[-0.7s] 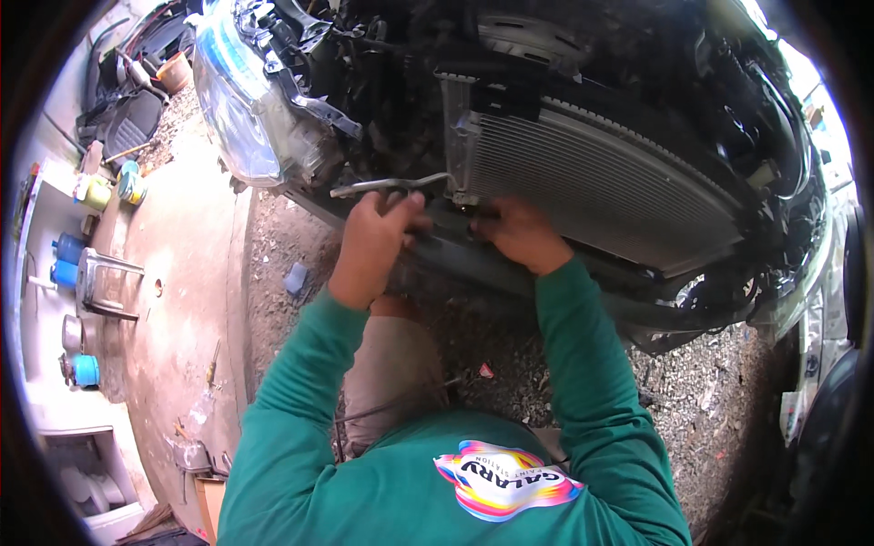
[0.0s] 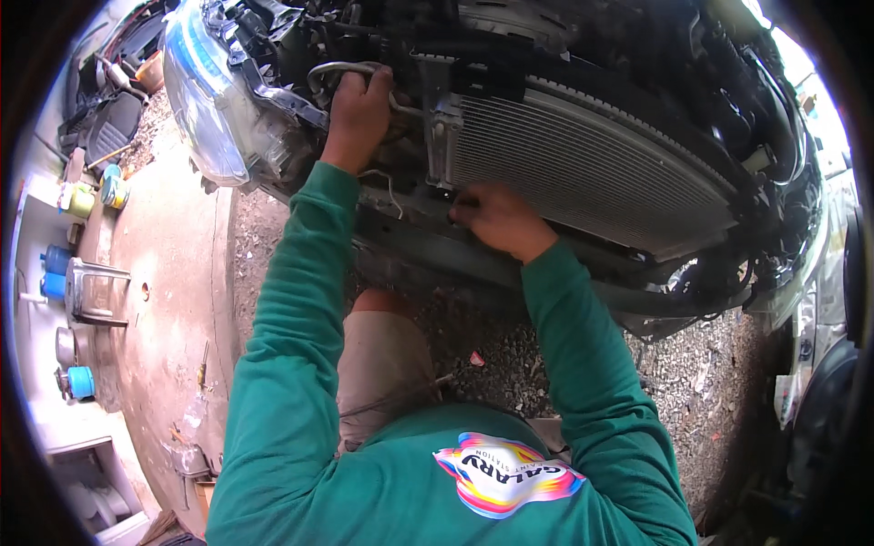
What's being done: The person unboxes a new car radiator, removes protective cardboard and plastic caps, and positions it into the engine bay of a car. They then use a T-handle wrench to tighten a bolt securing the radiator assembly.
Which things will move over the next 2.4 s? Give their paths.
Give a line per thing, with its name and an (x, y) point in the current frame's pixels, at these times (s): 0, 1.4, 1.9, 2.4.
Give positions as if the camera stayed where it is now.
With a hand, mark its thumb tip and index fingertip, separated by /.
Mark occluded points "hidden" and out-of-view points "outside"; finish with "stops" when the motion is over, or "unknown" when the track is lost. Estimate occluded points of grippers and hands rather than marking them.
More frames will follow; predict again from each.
left hand: (388, 69)/(386, 78) (434, 123)/(391, 55) (430, 142)/(398, 55) (436, 129)/(437, 67)
right hand: (453, 216)/(461, 207) (449, 134)/(459, 148) stops

